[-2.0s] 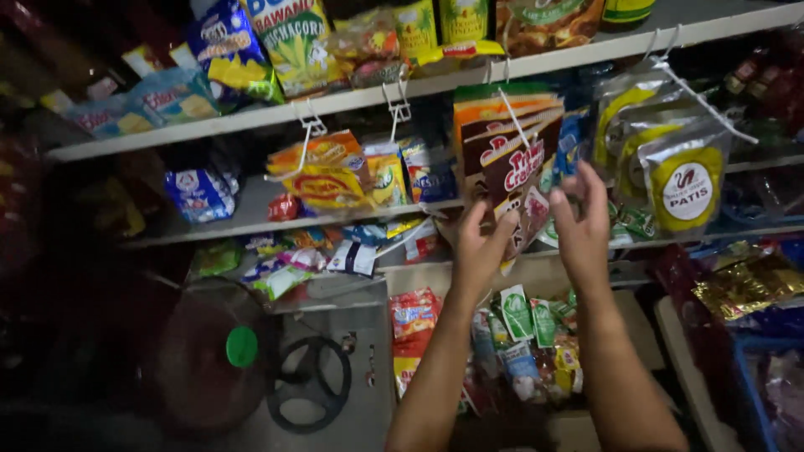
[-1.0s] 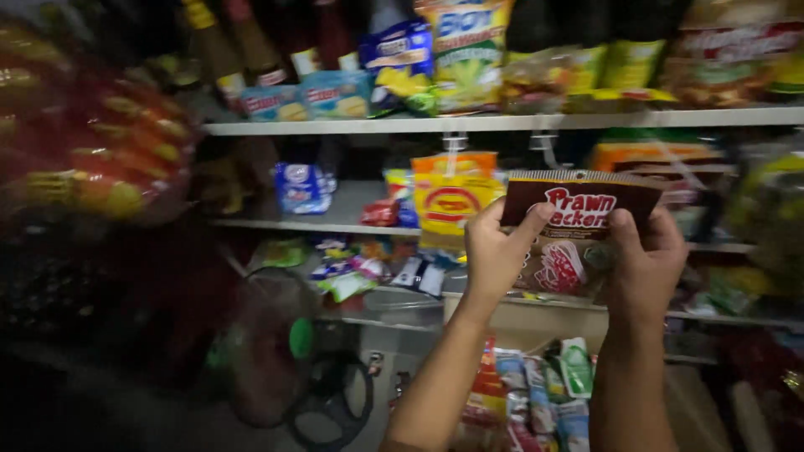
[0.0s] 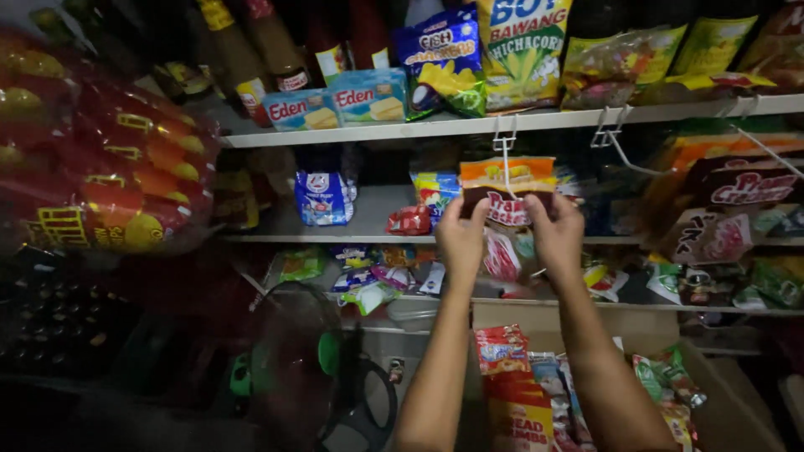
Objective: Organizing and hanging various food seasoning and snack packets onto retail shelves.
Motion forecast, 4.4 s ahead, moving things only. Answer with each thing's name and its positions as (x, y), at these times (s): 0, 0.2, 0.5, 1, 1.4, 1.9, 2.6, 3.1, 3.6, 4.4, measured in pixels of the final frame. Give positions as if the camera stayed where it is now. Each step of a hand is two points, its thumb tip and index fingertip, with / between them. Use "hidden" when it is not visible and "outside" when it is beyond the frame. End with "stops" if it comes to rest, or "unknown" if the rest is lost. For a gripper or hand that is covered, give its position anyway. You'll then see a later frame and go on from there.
brown Prawn Crackers packet: (506, 235) (501, 220) (484, 212) (484, 212) (484, 212) (484, 212) hidden hidden hidden hidden
brown Prawn Crackers packet: (731, 207) (731, 207) (731, 207) (744, 215) outside (700, 236) (492, 227) (497, 218) (473, 188) (473, 188)
brown Prawn Crackers packet: hidden hidden hidden (705, 167) (705, 167) (705, 167) (705, 167) (705, 167) (705, 167) (705, 219)
left hand: (486, 203)/(480, 201) (481, 236)/(465, 233) (533, 273)/(527, 268) (675, 219)/(661, 213) (732, 207)/(716, 195) (655, 204)/(644, 201) (471, 183)/(476, 190) (478, 189)/(477, 189) (492, 252)/(488, 252) (682, 211)/(662, 191)
right hand: (531, 203)/(534, 213) (541, 229)/(543, 228) (650, 244)/(648, 241) (743, 216)/(744, 201) (795, 212)/(775, 213) (721, 206)/(711, 193) (520, 183)/(519, 186) (514, 192)/(515, 188) (614, 219)/(611, 221) (729, 203)/(715, 195)

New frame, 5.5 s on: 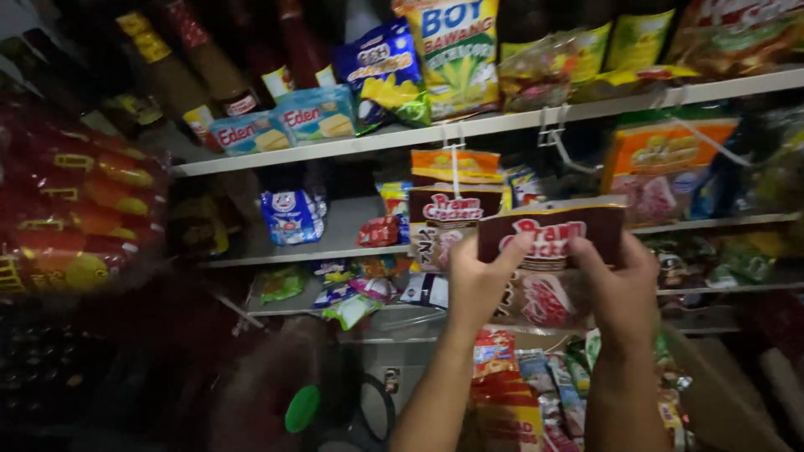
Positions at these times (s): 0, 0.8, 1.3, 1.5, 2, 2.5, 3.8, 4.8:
brown Prawn Crackers packet: (548, 266) (476, 244) (484, 239) (481, 246) (470, 230) (448, 201) (448, 201) hidden
orange Prawn Crackers packet: (660, 172) (660, 172) (660, 172) (660, 172) (660, 172) (660, 172) (569, 245) (469, 236)
left hand: (530, 238)/(529, 234) (450, 209)/(455, 207) (451, 204)/(455, 214) (452, 204)/(454, 207) (459, 233)/(453, 244) (577, 230)/(560, 223) (543, 200)/(536, 199) (448, 215)/(446, 216)
right hand: (580, 240)/(584, 227) (503, 211)/(501, 209) (512, 201)/(505, 201) (504, 203)/(499, 202) (513, 229)/(513, 231) (668, 209)/(686, 195) (578, 201)/(576, 195) (488, 213)/(493, 215)

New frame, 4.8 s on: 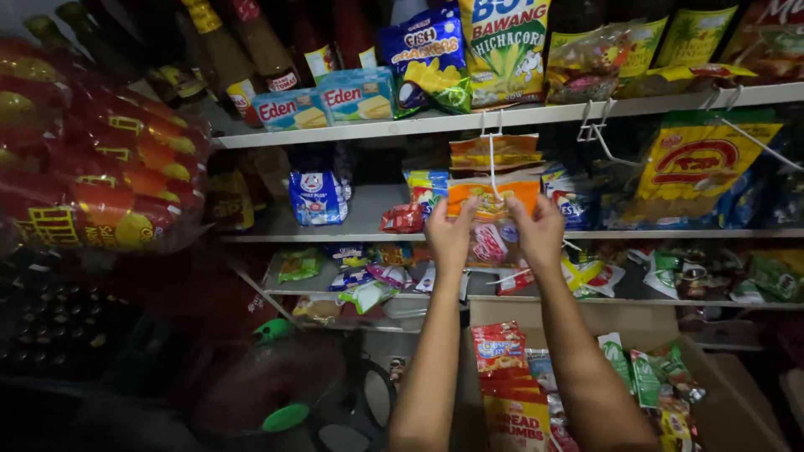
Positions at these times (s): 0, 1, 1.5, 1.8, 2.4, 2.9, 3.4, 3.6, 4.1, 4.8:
orange Prawn Crackers packet: (492, 223) (467, 220) (467, 220) (467, 220) (467, 220) (467, 220) hidden hidden hidden hidden
yellow packet with red logo: (697, 169) (667, 179) (696, 215) (762, 233) (549, 257) (469, 244) (473, 231) (464, 225) (422, 222) (422, 222)
McCormick curry mix packet: hidden hidden (660, 162) (660, 162) (660, 162) (660, 162) (660, 162) (660, 162) (660, 162) (643, 194)
left hand: (473, 201)/(470, 203) (612, 214)/(582, 199) (655, 209)/(646, 203) (696, 215)/(687, 205) (517, 228)/(514, 223) (446, 211)/(450, 208) (457, 215)/(447, 212) (451, 231)/(436, 229) (504, 263)/(498, 261) (619, 205)/(601, 197)
right hand: (511, 203)/(515, 206) (651, 236)/(669, 214) (683, 208)/(670, 208) (743, 195)/(731, 190) (567, 225)/(563, 222) (495, 210)/(490, 210) (494, 221)/(493, 218) (494, 234)/(494, 232) (557, 260)/(555, 258) (659, 201)/(660, 197)

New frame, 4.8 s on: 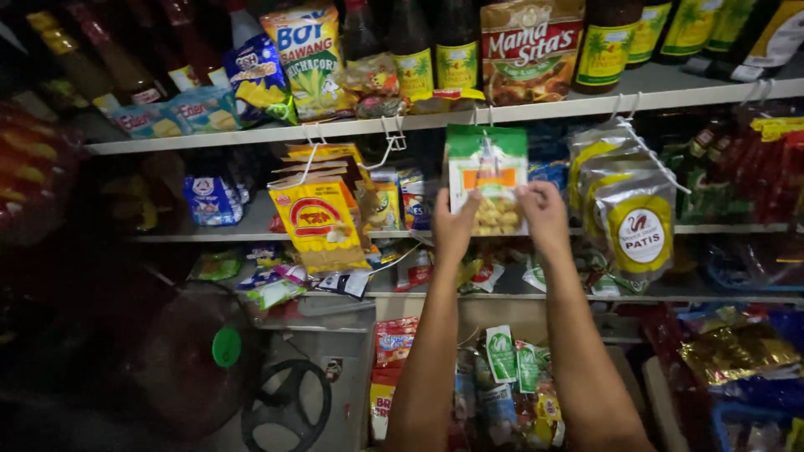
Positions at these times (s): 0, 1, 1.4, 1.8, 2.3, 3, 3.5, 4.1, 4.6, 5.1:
McCormick curry mix packet: (487, 186) (375, 205) (277, 228) (310, 231) (314, 217) (325, 219) (325, 219) (325, 219) (325, 219) hidden
McCormick Caldereta mix packet: hidden (397, 156) (397, 156) (397, 156) (397, 156) (474, 164) (485, 193) (457, 195) (308, 214) (233, 210)
left hand: (477, 197)/(466, 191) (366, 208)/(379, 202) (272, 212)/(289, 211) (304, 212)/(313, 215) (309, 223)/(300, 225) (462, 193)/(445, 175) (463, 217)/(452, 205) (458, 217)/(454, 186) (343, 234)/(350, 220) (281, 224)/(289, 219)
right hand: (521, 193)/(525, 190) (439, 215)/(450, 210) (340, 219)/(340, 228) (356, 220)/(356, 227) (366, 228)/(370, 229) (505, 197)/(522, 173) (515, 211)/(514, 205) (540, 218)/(540, 216) (410, 239)/(429, 225) (319, 227)/(322, 202)

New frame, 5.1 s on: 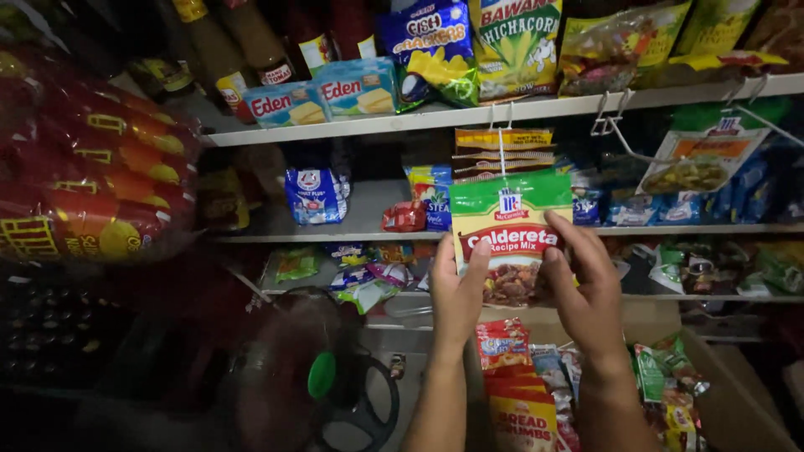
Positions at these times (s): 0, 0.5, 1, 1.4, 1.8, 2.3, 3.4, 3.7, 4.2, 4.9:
McCormick Caldereta mix packet: (511, 241) (501, 223) (519, 226) (519, 226) (519, 226) (519, 226) hidden hidden hidden hidden
McCormick curry mix packet: (703, 151) (703, 151) (703, 151) (708, 188) (785, 228) (730, 234) (476, 223) (484, 229) stops
left hand: (484, 244)/(484, 234) (481, 240)/(465, 229) (632, 209)/(606, 180) (679, 195)/(666, 186) (730, 226)/(711, 218) (659, 245)/(632, 211) (449, 247)/(442, 220) (562, 255)/(568, 249) outside outside
right hand: (551, 251)/(553, 218) (530, 250)/(531, 214) (692, 195)/(717, 176) (726, 202)/(715, 192) outside/(789, 211) (761, 249)/(803, 204) (501, 250)/(507, 215) (606, 254)/(609, 233) outside outside

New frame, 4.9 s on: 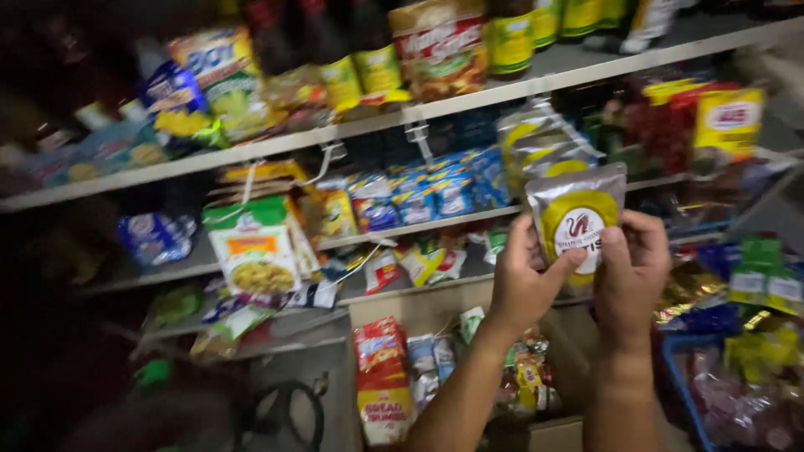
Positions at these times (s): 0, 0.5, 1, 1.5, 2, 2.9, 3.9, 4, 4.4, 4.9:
Patis fish sauce pouch: (578, 231) (309, 273) (278, 249) (285, 242) (331, 219) (325, 211) (325, 211) (325, 211) (325, 211) hidden
Patis fish sauce pouch: (557, 163) (557, 163) (557, 163) (557, 163) (557, 163) (564, 203) (534, 250) (480, 255) (316, 262) (316, 248)
left hand: (577, 252)/(552, 215) (308, 253)/(306, 238) (287, 223)/(289, 211) (303, 216)/(306, 214) (343, 209)/(344, 204) (539, 226)/(532, 205) (526, 235)/(530, 220) (471, 230)/(476, 222) (287, 229)/(302, 223) (288, 213)/(303, 209)
right hand: (604, 230)/(611, 217) (340, 215)/(339, 195) (315, 184)/(317, 182) (331, 189)/(329, 187) (365, 202)/(373, 195) (567, 217)/(570, 211) (550, 244)/(566, 233) (491, 250)/(506, 237) (332, 226)/(333, 213) (321, 197)/(323, 195)

